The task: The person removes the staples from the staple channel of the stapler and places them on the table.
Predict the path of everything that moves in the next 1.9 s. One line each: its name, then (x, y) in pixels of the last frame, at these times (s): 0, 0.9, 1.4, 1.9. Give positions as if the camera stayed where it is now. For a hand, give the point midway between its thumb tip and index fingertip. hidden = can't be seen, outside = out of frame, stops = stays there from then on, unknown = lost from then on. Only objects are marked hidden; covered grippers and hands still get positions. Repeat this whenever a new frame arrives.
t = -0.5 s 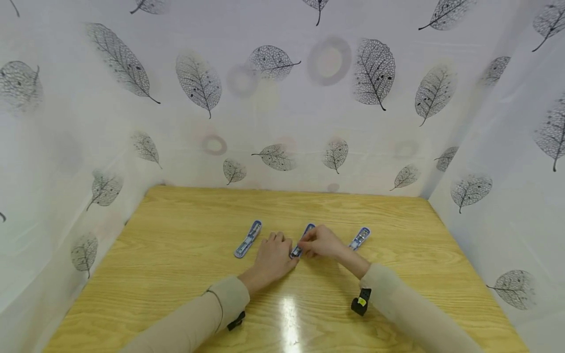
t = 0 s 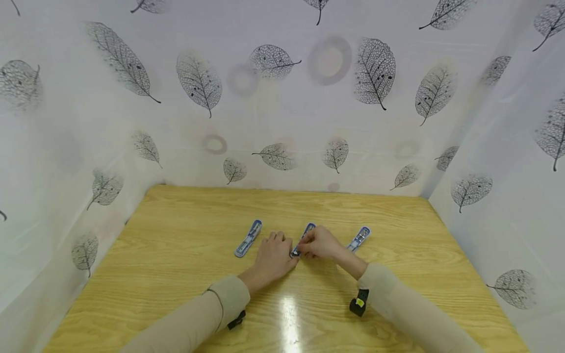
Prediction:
small silver strip of staples: (296, 252) (301, 259) (305, 263) (303, 270)
right hand: (298, 248) (306, 247) (306, 262) (304, 267)

